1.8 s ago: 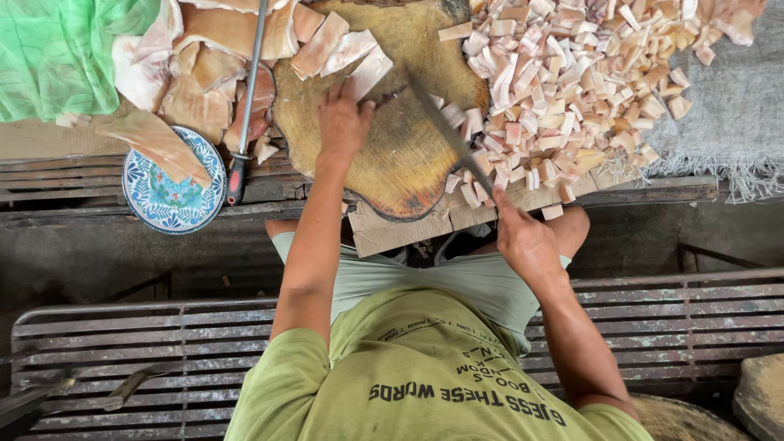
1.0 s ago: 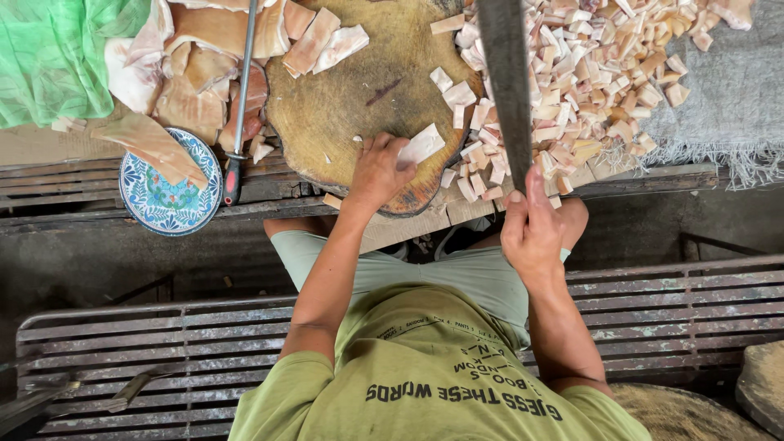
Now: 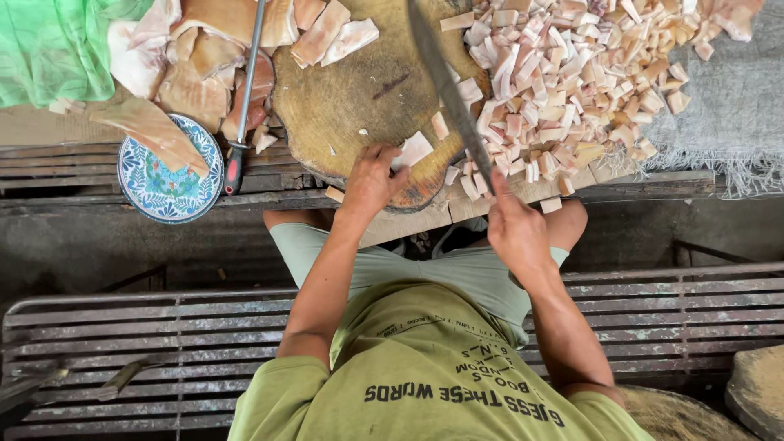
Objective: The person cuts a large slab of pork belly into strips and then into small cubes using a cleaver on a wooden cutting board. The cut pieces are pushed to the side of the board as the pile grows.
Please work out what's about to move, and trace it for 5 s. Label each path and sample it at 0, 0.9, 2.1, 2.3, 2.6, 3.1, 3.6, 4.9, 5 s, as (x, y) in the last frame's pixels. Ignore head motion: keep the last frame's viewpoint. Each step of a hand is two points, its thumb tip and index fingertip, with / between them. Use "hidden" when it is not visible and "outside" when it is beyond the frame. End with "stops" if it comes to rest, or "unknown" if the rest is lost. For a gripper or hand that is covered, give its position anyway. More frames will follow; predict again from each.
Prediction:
long steel cleaver: (453, 98) (421, 143) (461, 101) (462, 100) (462, 101) (498, 84) (477, 88) (407, 165) (418, 149)
pork fat strip: (350, 40) (350, 40) (363, 42) (375, 55) (395, 69) (433, 141) (423, 147) (420, 149) (435, 133)
left hand: (406, 170)/(397, 151) (403, 167)/(392, 151) (364, 74)/(355, 48) (373, 88)/(370, 62) (388, 89)/(384, 77) (419, 162)/(416, 152) (418, 169)/(408, 149) (336, 123)/(334, 111) (325, 105)/(318, 84)
right hand: (499, 208)/(499, 171) (474, 223)/(468, 189) (489, 183)/(494, 149) (490, 182)/(492, 149) (489, 183)/(492, 149) (513, 192)/(527, 160) (510, 204)/(518, 166) (493, 237)/(479, 206) (506, 216)/(490, 188)

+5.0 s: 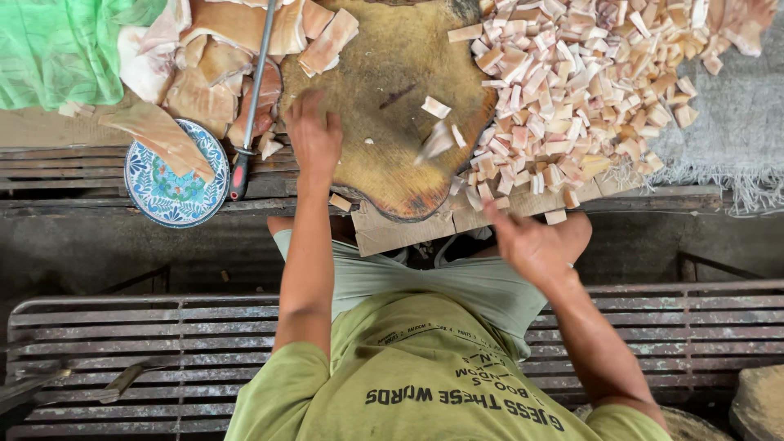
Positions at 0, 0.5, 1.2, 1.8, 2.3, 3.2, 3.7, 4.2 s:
long steel cleaver: (417, 159) (472, 84) (490, 99) (492, 106) (477, 107) (423, 140) (448, 125) (476, 91)
pork fat strip: (328, 40) (331, 38) (430, 157) (423, 160) (425, 160) (414, 167) hidden hidden
left hand: (327, 116)/(320, 95) (327, 72)/(314, 50) (417, 182)/(413, 163) (408, 189)/(403, 172) (416, 185)/(411, 170) (417, 190)/(411, 177) (324, 92)/(311, 67) (319, 77)/(308, 58)
right hand: (506, 226)/(490, 197) (509, 179)/(509, 143) (516, 207)/(528, 171) (514, 219)/(525, 187) (510, 224)/(520, 189) (480, 232)/(477, 195) (507, 206)/(501, 172) (509, 187)/(514, 147)

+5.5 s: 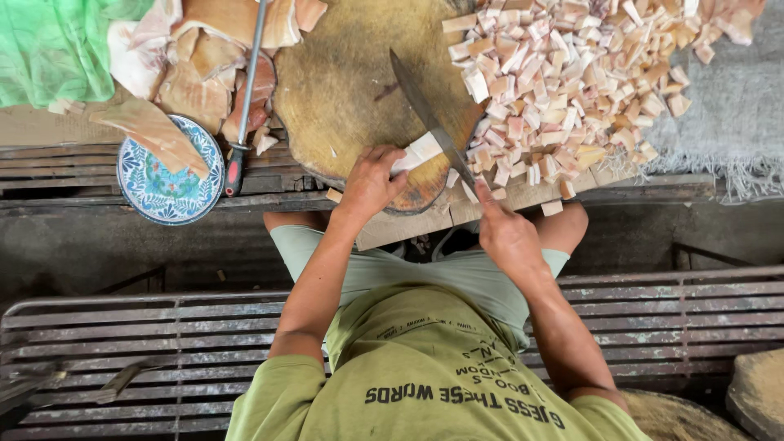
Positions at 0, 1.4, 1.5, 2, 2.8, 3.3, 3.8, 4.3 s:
long steel cleaver: (431, 123) (478, 99) (413, 143) (409, 166) (435, 59) (425, 56) (429, 62) (420, 79)
left hand: (404, 171)/(401, 151) (408, 171)/(394, 152) (405, 173)/(391, 154) (362, 154)/(357, 144) (299, 35)/(281, 16) outside outside outside
right hand: (485, 212)/(481, 175) (494, 218)/(504, 190) (477, 227)/(473, 192) (489, 241)/(480, 209) (461, 137)/(463, 105) (445, 127)/(448, 95) (449, 127)/(454, 94) (466, 141)/(460, 109)

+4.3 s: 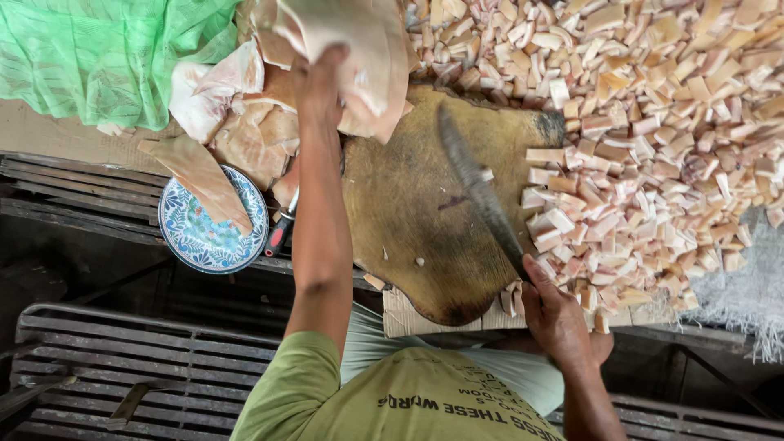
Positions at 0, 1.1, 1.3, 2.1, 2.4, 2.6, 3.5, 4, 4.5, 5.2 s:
long steel cleaver: (483, 196) (542, 237) (532, 234) (526, 211) (480, 172) (458, 170) stops
pork belly slab with pink meat: (349, 61) (443, 205) (438, 197) (440, 213) (387, 184) (377, 198) (388, 197) stops
pile of pork cubes: (639, 159) (639, 159) (639, 159) (639, 159) (639, 159) (639, 159) (612, 218) (648, 188) (680, 169) (741, 251)
left hand: (342, 56)/(319, 54) (424, 246)/(379, 194) (431, 241)/(390, 198) (422, 223)/(413, 207) (360, 180)/(344, 162) (444, 230)/(414, 199) (543, 316)/(557, 293) (610, 255)/(633, 226) (681, 200)/(675, 181) (727, 202)/(708, 205)
right hand: (528, 288)/(529, 257) (548, 367)/(563, 335) (538, 363)/(553, 331) (530, 340)/(550, 301) (489, 269)/(507, 236) (478, 259)/(491, 233) (571, 296)/(627, 291) (622, 223)/(697, 224) (684, 174)/(695, 168) outside/(780, 186)

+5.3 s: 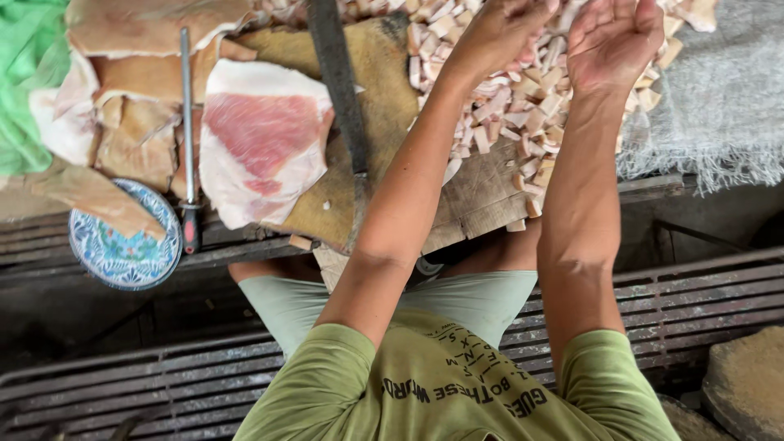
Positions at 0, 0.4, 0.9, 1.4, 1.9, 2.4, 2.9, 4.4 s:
long steel cleaver: (342, 92) (338, 101) (394, 93) (524, 72) (478, 90) (480, 105) (461, 98) (410, 134)
pork belly slab with pink meat: (265, 141) (250, 151) (284, 124) (281, 138) (339, 140) (376, 143) (376, 143) (351, 128)
white pork fat slab: hidden hidden hidden hidden (257, 214) (283, 127) (282, 134) (173, 161)
left hand: (548, 12)/(540, 24) (305, 128)/(275, 102) (255, 145)/(203, 142) (235, 150)/(231, 146) (290, 104)/(241, 106) (287, 145)/(219, 138) (253, 145)/(240, 148) (369, 205)/(360, 176)
right hand: outside (356, 167)/(371, 142) (413, 173)/(425, 158) (538, 175)/(549, 160) (485, 199)/(487, 185) (483, 217)/(483, 208) (460, 206)/(462, 200) (447, 248)/(450, 214)

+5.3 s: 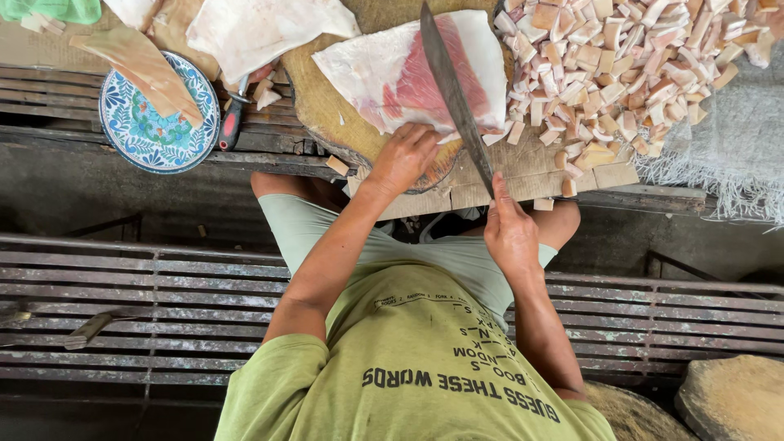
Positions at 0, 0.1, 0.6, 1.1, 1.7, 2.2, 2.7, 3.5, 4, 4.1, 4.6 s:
long steel cleaver: (454, 100) (504, 89) (456, 121) (470, 125) (451, 94) (446, 95) (448, 85) (449, 95) (560, 95) (568, 101) (556, 113)
pork belly slab with pink meat: (419, 76) (418, 73) (416, 79) (423, 68) (422, 92) (430, 92) (484, 94) (484, 94) (484, 94) (488, 93) (476, 96)
triangular pork belly piece: hidden hidden hidden hidden hidden hidden (385, 99) (373, 95) outside (364, 4) (364, 4)
left hand: (436, 150)/(438, 137) (434, 149)/(432, 139) (434, 157)/(432, 135) (414, 112)/(416, 100) (426, 158)/(429, 144) (424, 146)/(424, 131) (408, 152)/(411, 142) (356, 102)/(358, 92) (409, 10)/outside (446, 58)/outside (467, 85)/(457, 63)
right hand: (495, 204)/(501, 169) (524, 199)/(538, 168) (500, 225)/(499, 191) (509, 223)/(513, 190) (494, 200)/(498, 160) (487, 212)/(487, 168) (482, 197)/(486, 159) (488, 196)/(490, 159) (534, 210)/(558, 177) (542, 213)/(566, 180) (530, 212)/(549, 184)

